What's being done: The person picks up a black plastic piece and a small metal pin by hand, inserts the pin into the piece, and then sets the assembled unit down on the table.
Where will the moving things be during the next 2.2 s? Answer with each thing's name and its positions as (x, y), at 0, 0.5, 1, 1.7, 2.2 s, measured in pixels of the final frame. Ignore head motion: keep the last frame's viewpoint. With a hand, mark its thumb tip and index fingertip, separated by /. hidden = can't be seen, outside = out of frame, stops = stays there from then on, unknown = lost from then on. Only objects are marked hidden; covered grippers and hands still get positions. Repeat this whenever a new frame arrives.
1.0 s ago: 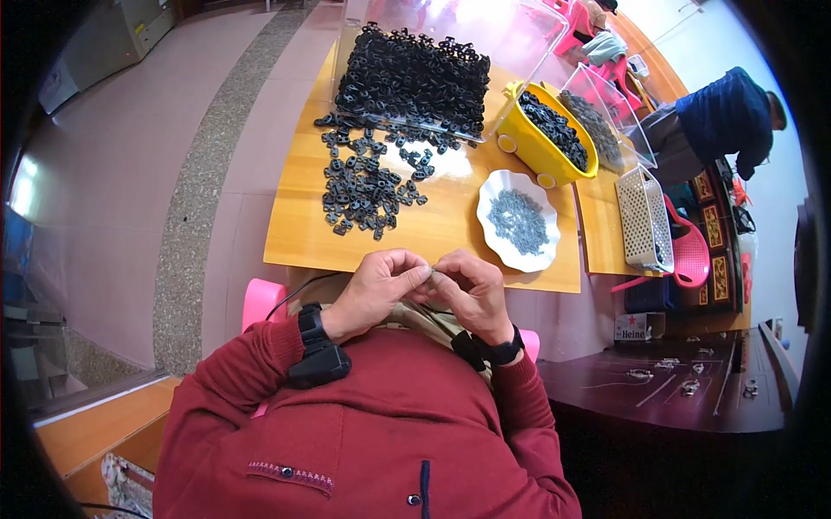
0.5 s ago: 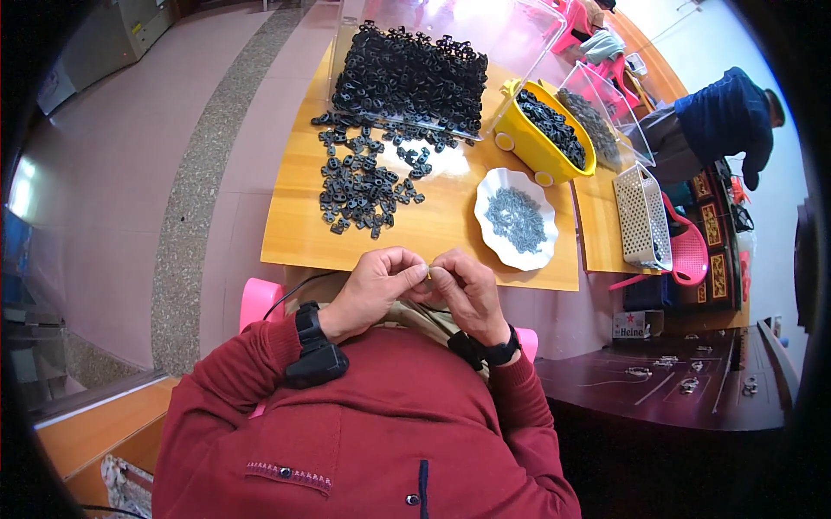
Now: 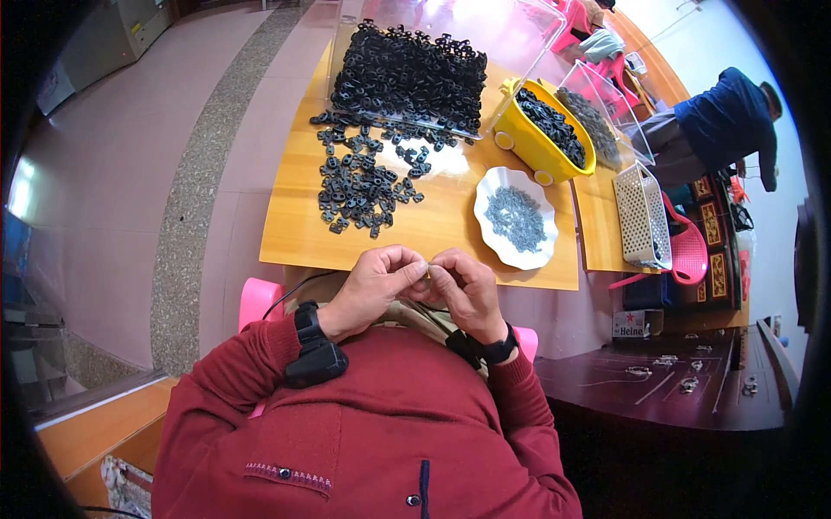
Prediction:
left hand: (421, 264)/(425, 270) (419, 261)/(425, 270) (422, 267)/(424, 281) stops

